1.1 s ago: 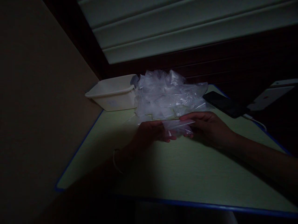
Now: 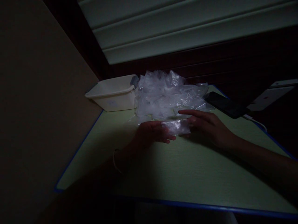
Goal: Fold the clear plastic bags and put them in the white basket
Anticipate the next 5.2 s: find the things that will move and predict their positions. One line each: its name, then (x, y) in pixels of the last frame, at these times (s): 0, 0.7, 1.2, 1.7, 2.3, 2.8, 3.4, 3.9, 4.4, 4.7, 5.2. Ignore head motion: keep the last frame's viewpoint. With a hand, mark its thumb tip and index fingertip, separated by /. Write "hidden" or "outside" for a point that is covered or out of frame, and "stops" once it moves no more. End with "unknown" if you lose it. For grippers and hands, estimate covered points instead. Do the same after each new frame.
clear plastic bag: (176, 128) (174, 126) (173, 127) (172, 126) (171, 128) (172, 128) (173, 132) (169, 143) (172, 147) (176, 142) (178, 133)
left hand: (172, 129)/(172, 128) (174, 132)/(173, 133) (174, 133)/(172, 133) (172, 132)/(170, 132) (174, 134)/(173, 136) (174, 135)/(173, 136) (174, 133)/(173, 130) (175, 136)/(174, 138) (176, 137)/(175, 139) (175, 136)/(173, 139) (166, 124)/(166, 128)
right hand: (186, 121)/(178, 117) (179, 130)/(180, 134) (179, 129)/(182, 133) (179, 129)/(177, 135) (178, 132)/(179, 136) (179, 131)/(179, 134) (177, 131)/(178, 140) (175, 139)/(177, 149) (177, 135)/(178, 142) (180, 130)/(179, 138) (184, 121)/(183, 128)

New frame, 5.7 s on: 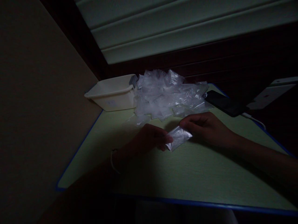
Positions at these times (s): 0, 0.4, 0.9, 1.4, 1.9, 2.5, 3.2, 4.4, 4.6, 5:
clear plastic bag: (178, 138) (174, 127) (173, 135) (173, 134) (176, 135) (178, 136) stops
left hand: (174, 139)/(171, 143) (171, 129)/(171, 134) (173, 130)/(174, 136) (171, 127)/(172, 130) (170, 127)/(172, 131) (170, 128)/(172, 126) (169, 127)/(171, 128) (174, 134)/(173, 137) (173, 131)/(171, 139) (172, 130)/(169, 141)
right hand: (180, 123)/(179, 130) (176, 125)/(177, 130) (177, 130)/(179, 137) (176, 128)/(176, 132) (177, 126)/(174, 130) (179, 126)/(173, 125) (178, 127)/(176, 130) (178, 133)/(171, 128) stops

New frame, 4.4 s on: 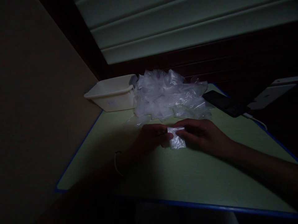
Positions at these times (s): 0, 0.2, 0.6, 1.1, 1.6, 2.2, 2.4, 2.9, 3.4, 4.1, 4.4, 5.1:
left hand: (175, 135)/(173, 138) (173, 131)/(172, 140) (172, 131)/(169, 141) (174, 134)/(172, 141) (174, 135)/(171, 142) (172, 131)/(169, 139) (172, 131)/(169, 139) (172, 133)/(172, 130) (172, 131)/(172, 130) (175, 136)/(174, 127) (174, 133)/(172, 133) (173, 134)/(170, 145)
right hand: (178, 133)/(171, 128) (179, 133)/(171, 129) (179, 132)/(173, 129) (176, 135)/(173, 136) (177, 133)/(176, 137) (178, 131)/(175, 132) (178, 131)/(174, 133) (178, 130)/(173, 130) (180, 128)/(174, 128) (180, 129)/(175, 131) (180, 131)/(173, 127) (178, 133)/(174, 134)

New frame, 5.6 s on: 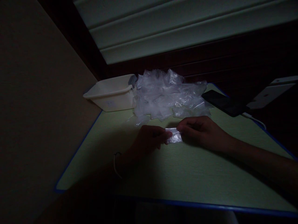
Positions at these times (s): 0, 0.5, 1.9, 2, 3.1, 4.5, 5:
clear plastic bag: (174, 136) (174, 134) (173, 132) (172, 132) (106, 77) hidden hidden
left hand: (172, 133)/(168, 143) (172, 132)/(169, 142) (173, 133)/(172, 129) (173, 133)/(172, 130) (109, 78)/(109, 79) unknown
right hand: (178, 129)/(178, 135) (177, 131)/(173, 132) (177, 132)/(172, 131) (177, 130)/(173, 133) (177, 129)/(175, 133) (177, 134)/(179, 142) (177, 134)/(181, 142)

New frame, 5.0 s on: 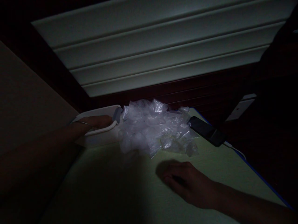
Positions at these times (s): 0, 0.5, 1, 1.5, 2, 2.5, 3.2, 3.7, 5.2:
clear plastic bag: hidden hidden (173, 126) (170, 118) (160, 148) (166, 161) (158, 160) (169, 150) (163, 185)
right hand: (167, 179)/(172, 190) (166, 180)/(167, 190) (165, 181)/(169, 190) (166, 178)/(171, 186) (176, 143)/(169, 145) (207, 134)/(178, 147) (176, 151)/(171, 150) (192, 140)/(180, 128) (171, 156)/(167, 149)

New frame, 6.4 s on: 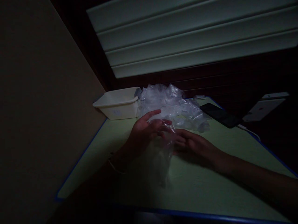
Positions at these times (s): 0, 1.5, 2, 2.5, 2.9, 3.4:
clear plastic bag: (162, 152) (169, 172) (170, 169) (170, 169) (172, 167) (173, 168)
left hand: (163, 120)/(161, 112) (170, 139)/(170, 124) (159, 129)/(160, 125) (162, 155)/(159, 146) (165, 146)/(164, 138) (168, 141)/(167, 141)
right hand: (186, 141)/(169, 132) (179, 157)/(173, 148) (179, 150)/(172, 147) (178, 164)/(174, 157) (182, 155)/(179, 150) (180, 150)/(180, 148)

